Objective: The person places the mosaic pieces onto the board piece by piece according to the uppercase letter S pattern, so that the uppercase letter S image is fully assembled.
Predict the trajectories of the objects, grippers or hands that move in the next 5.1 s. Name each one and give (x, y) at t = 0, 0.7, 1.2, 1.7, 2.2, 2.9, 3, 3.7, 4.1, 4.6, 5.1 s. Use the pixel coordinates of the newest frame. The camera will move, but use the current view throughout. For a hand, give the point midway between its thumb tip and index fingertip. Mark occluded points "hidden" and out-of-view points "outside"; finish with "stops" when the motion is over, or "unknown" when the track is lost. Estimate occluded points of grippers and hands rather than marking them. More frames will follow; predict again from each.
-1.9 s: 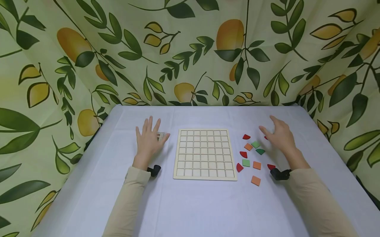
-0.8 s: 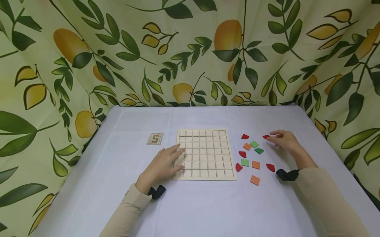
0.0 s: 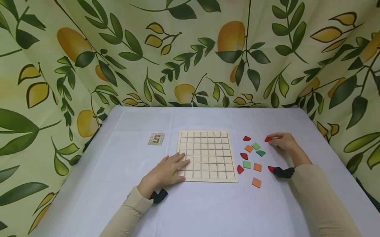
red quarter-circle tile: (268, 140) (266, 140) (264, 138) (263, 138) (257, 137) (243, 138) (242, 138) (228, 140) (221, 141) (215, 140) (212, 140)
right hand: (273, 140) (275, 143) (271, 140) (269, 139) (262, 138) (247, 139) (246, 139) (231, 141) (224, 141) (218, 141) (215, 141)

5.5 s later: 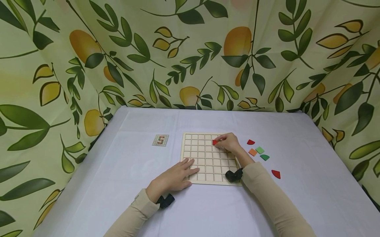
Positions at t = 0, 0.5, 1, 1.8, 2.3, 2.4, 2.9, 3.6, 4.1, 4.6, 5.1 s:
orange square tile: (253, 152) (253, 152) (253, 152) hidden hidden hidden (253, 152) (251, 153) (251, 152) (246, 150) (239, 147)
right hand: (217, 143) (217, 143) (222, 144) (236, 145) (246, 149) (248, 150) (256, 153) (257, 155) (257, 155) (252, 152) (244, 150)

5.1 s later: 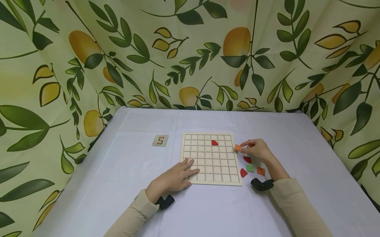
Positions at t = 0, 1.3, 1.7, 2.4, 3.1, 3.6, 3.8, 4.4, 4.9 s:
orange square tile: (238, 147) (222, 145) (218, 143) (214, 142) (209, 141) stops
right hand: (243, 150) (227, 145) (223, 144) (217, 143) (213, 143) stops

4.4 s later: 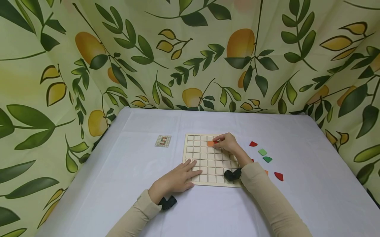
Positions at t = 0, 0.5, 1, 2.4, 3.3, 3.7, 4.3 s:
right hand: (215, 144) (217, 145) (221, 147) (239, 159) (248, 172) (249, 175) (250, 176)

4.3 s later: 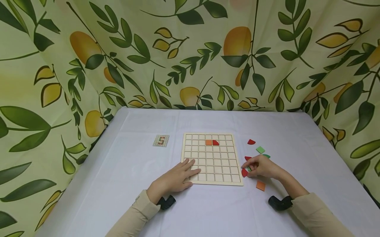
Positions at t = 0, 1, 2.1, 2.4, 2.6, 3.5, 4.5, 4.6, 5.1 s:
red quarter-circle tile: (245, 172) (242, 169) (233, 158) (231, 156) (228, 154) (217, 144) (207, 142) (207, 142) (204, 142)
right hand: (248, 174) (247, 171) (237, 161) (235, 158) (232, 156) (220, 147) (211, 143) (210, 143) (207, 143)

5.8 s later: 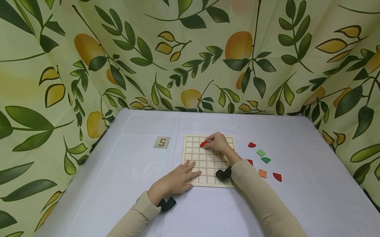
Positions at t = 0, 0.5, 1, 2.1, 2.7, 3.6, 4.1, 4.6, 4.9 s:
right hand: (206, 145) (206, 145) (206, 145) (216, 150) (224, 154) (237, 160) (243, 164) (247, 168) (251, 170)

